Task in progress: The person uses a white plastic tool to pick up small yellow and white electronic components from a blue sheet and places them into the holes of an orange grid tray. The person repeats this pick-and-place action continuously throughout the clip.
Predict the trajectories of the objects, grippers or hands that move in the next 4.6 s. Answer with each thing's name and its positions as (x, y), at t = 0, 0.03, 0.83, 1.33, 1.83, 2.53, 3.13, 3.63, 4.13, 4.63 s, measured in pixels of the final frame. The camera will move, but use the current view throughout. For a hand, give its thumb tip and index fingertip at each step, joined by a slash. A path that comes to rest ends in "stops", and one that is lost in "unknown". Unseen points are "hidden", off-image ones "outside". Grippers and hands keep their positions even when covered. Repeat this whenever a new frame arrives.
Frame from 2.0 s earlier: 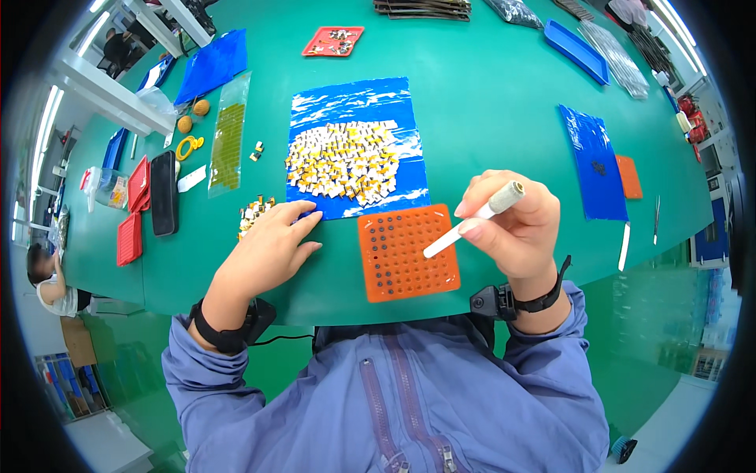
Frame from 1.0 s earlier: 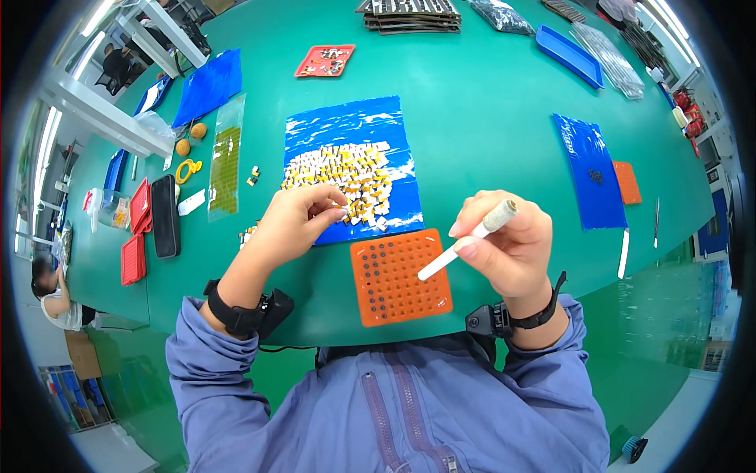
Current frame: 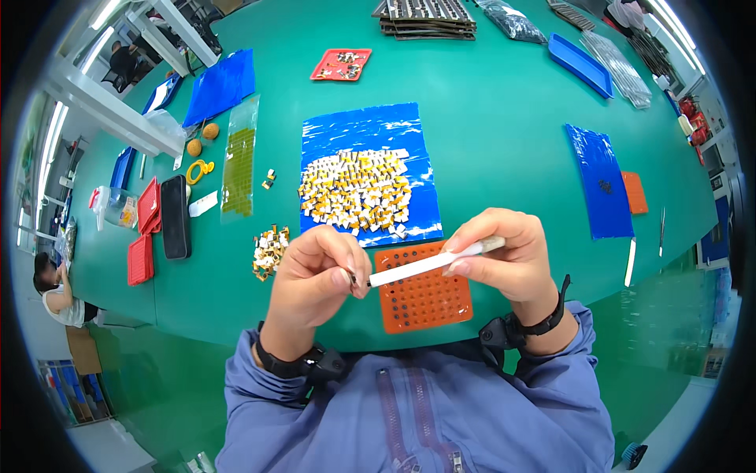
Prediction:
white plastic pen-shaped tool: (437, 260) (437, 259) (432, 262) (428, 260) (429, 262) (434, 255) (420, 289) (466, 245) (439, 245) (425, 254)
small yellow and white component: (354, 280) (357, 279) (364, 281) (365, 281) (365, 280) (364, 262) hidden hidden hidden hidden
small yellow and white component: hidden hidden hidden hidden hidden hidden hidden hidden (351, 262) (358, 277)
left hand: (341, 273)/(342, 268) (345, 273)/(344, 268) (359, 278)/(355, 273) (361, 277)/(354, 272) (355, 274)/(355, 272) (357, 260)/(354, 258) (264, 248)/(260, 244) (350, 231)/(347, 223) (348, 260)/(342, 254) (347, 271)/(347, 264)
right hand: (453, 269)/(453, 249) (453, 268)/(452, 249) (447, 258)/(446, 250) (444, 259)/(443, 248) (444, 262)/(445, 249) (445, 255)/(449, 246) (397, 311)/(421, 292) (453, 246)/(464, 239) (455, 252)/(456, 235) (443, 258)/(441, 243)

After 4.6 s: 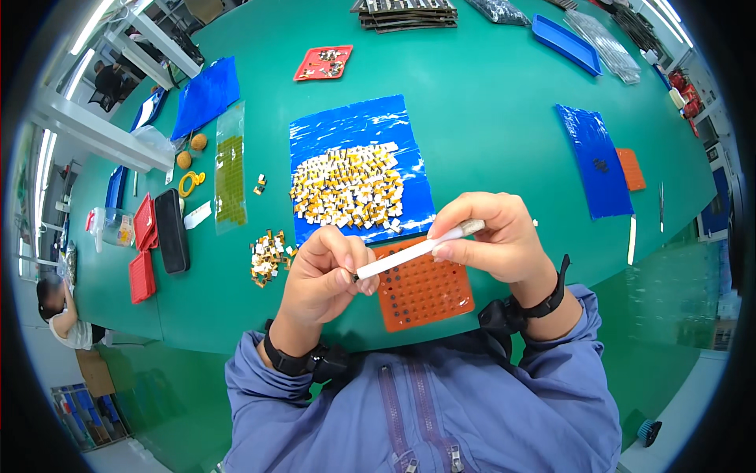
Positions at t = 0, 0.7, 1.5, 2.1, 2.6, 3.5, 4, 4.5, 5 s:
white plastic pen-shaped tool: (421, 248) (415, 259) (415, 258) (432, 253) (422, 299) (489, 243) (436, 237) (416, 246) (414, 253)
small yellow and white component: (354, 277) (353, 284) (353, 282) (344, 253) hidden hidden hidden hidden hidden
small yellow and white component: hidden hidden hidden hidden hidden hidden (344, 242) (349, 275) (351, 279)
left hand: (342, 272)/(342, 264) (351, 283)/(344, 279) (346, 278)/(343, 275) (337, 250)/(333, 249) (258, 254)/(252, 248) (381, 227)/(375, 217) (336, 240)/(334, 235) (335, 269)/(337, 264) (341, 273)/(341, 271)
right hand: (439, 250)/(436, 235) (429, 256)/(429, 245) (431, 256)/(432, 247) (436, 270)/(438, 256) (401, 321)/(414, 300) (478, 237)/(485, 235) (453, 246)/(453, 227) (437, 246)/(429, 234) (431, 250)/(428, 240)

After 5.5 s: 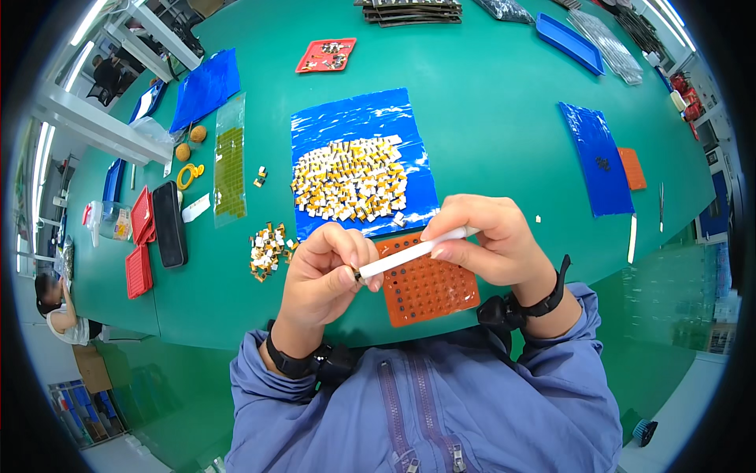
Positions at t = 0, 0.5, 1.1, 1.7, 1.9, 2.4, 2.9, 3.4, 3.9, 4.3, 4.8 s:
white plastic pen-shaped tool: (419, 250) (421, 251) (422, 252) (426, 244) (446, 259) (427, 313) (513, 238) (510, 196) (469, 207) (432, 233) (429, 240)
small yellow and white component: (357, 274) (358, 274) (361, 274) (359, 253) (346, 232) (346, 218) hidden hidden hidden hidden hidden
small yellow and white component: hidden hidden hidden hidden hidden hidden hidden hidden (372, 214) (360, 257) (363, 273)
left hand: (347, 269)/(346, 264) (349, 268)/(347, 266) (349, 269)/(349, 265) (350, 249)/(349, 245) (340, 230)/(337, 230) (337, 215)/(340, 213) (274, 251)/(269, 243) (398, 223)/(394, 209) (361, 219)/(354, 214) (344, 253)/(346, 248) (354, 273)/(349, 263)
right hand: (433, 248)/(434, 240) (437, 252)/(435, 238) (437, 253)/(435, 239) (437, 246)/(438, 235) (440, 275)/(451, 260) (405, 335)/(421, 313) (506, 243)/(514, 227) (510, 188)/(507, 177) (473, 214)/(473, 202) (449, 238)/(445, 222) (447, 242)/(444, 226)

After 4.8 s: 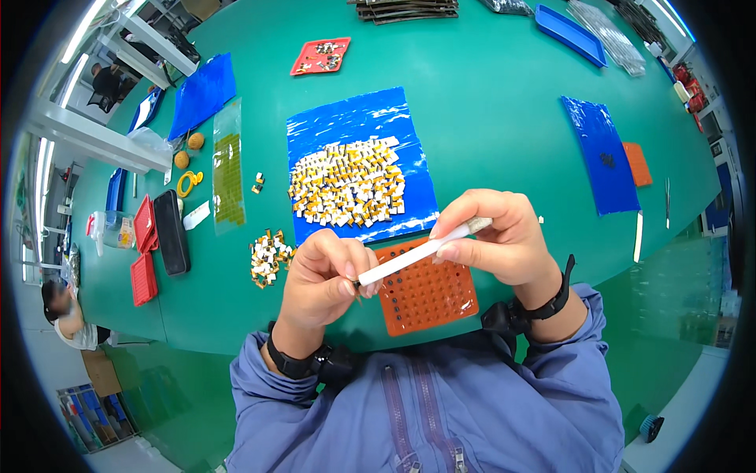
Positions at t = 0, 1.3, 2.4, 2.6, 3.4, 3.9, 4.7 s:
white plastic pen-shaped tool: (424, 250) (424, 263) (411, 262) (434, 252) (484, 189) (478, 192) (424, 248)
small yellow and white component: (357, 285) hidden (338, 228) (312, 227) hidden hidden hidden
left hand: (348, 286)/(343, 275) (355, 292)/(345, 283) (325, 230)/(321, 225) (305, 226)/(303, 225) (399, 211)/(398, 198) (392, 207)/(386, 198) (344, 275)/(340, 266)
right hand: (443, 252)/(439, 235) (441, 261)/(440, 250) (390, 287)/(406, 266) (415, 261)/(423, 250) (480, 178)/(478, 171) (476, 184)/(472, 178) (443, 249)/(439, 235)

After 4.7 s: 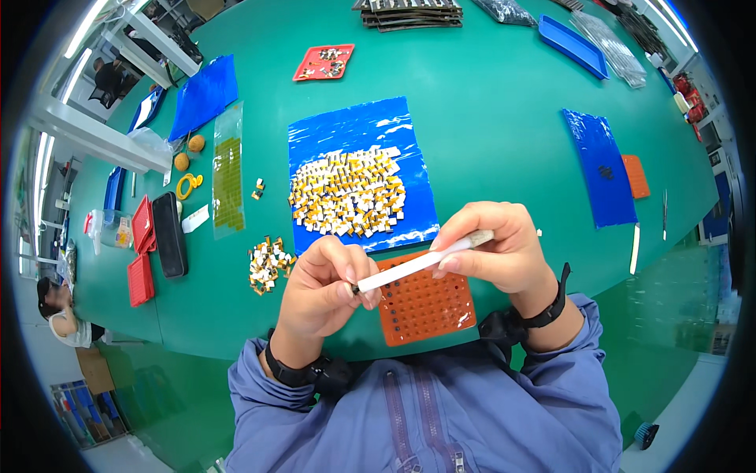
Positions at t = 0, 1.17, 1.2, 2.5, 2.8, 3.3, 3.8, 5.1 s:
white plastic pen-shaped tool: (424, 261) (420, 268) (419, 268) (408, 247) (466, 217) (497, 208) (423, 246) (414, 261)
small yellow and white component: hidden hidden hidden hidden hidden hidden (332, 275) (350, 287)
left hand: (345, 287)/(341, 278) (348, 296)/(346, 290) (347, 296)/(345, 290) (268, 262)/(265, 253) (355, 240)/(354, 226) (389, 222)/(386, 217) (321, 272)/(323, 266) (343, 284)/(337, 279)
right hand: (443, 262)/(440, 249) (436, 267)/(435, 256) (436, 267)/(434, 256) (390, 270)/(418, 255) (449, 214)/(460, 208) (493, 196)/(492, 190) (442, 252)/(438, 234) (430, 265)/(430, 249)

